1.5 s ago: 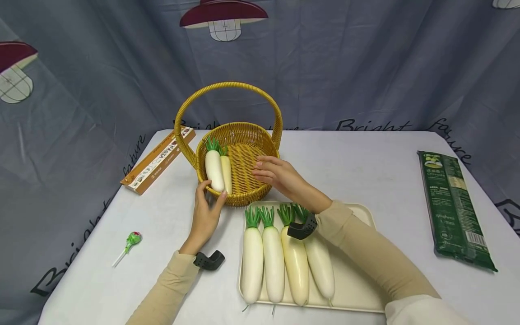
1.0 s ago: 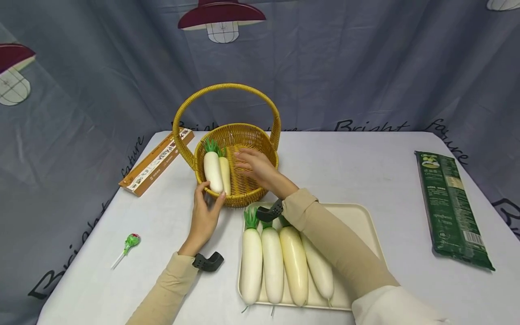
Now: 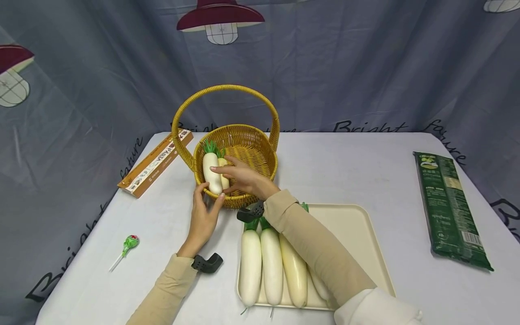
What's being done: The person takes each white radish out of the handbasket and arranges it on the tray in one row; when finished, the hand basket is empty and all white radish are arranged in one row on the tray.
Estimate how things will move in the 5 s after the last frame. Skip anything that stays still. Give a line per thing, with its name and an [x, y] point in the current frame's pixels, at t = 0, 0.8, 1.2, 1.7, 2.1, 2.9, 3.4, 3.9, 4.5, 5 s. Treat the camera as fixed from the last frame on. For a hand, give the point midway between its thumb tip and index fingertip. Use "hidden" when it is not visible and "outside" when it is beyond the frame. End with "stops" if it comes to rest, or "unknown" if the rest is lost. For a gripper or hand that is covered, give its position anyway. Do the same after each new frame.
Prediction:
white radish with green top: [211, 172] [213, 171] [214, 171] [214, 170] [216, 168] [238, 166] [307, 184] [351, 232] [338, 256] [337, 259]
right hand: [224, 161] [222, 170] [221, 168] [220, 168] [224, 165] [253, 161] [327, 185] [373, 235] [355, 264] [352, 267]

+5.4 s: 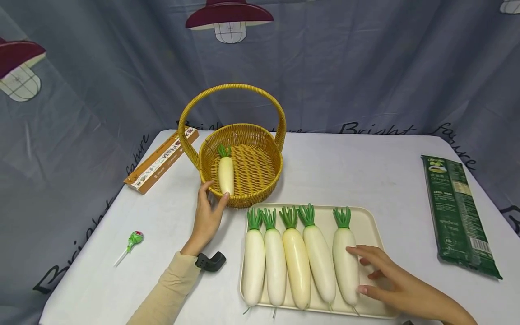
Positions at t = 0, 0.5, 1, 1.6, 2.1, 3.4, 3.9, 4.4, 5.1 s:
right hand: [361, 270] [361, 247] [343, 219] [277, 174] [246, 155] [237, 176] [235, 176] [233, 173] [228, 175]

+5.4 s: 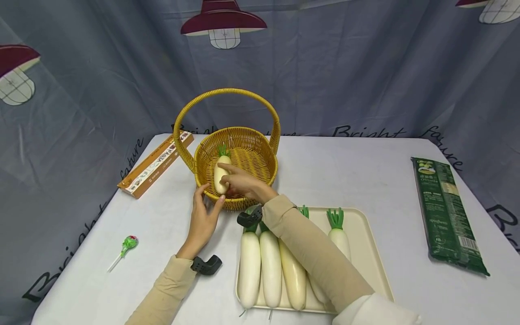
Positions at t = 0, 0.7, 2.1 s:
cream-white radish with green top: [222, 173] [224, 162] [377, 258]
right hand: [223, 173] [229, 160] [386, 264]

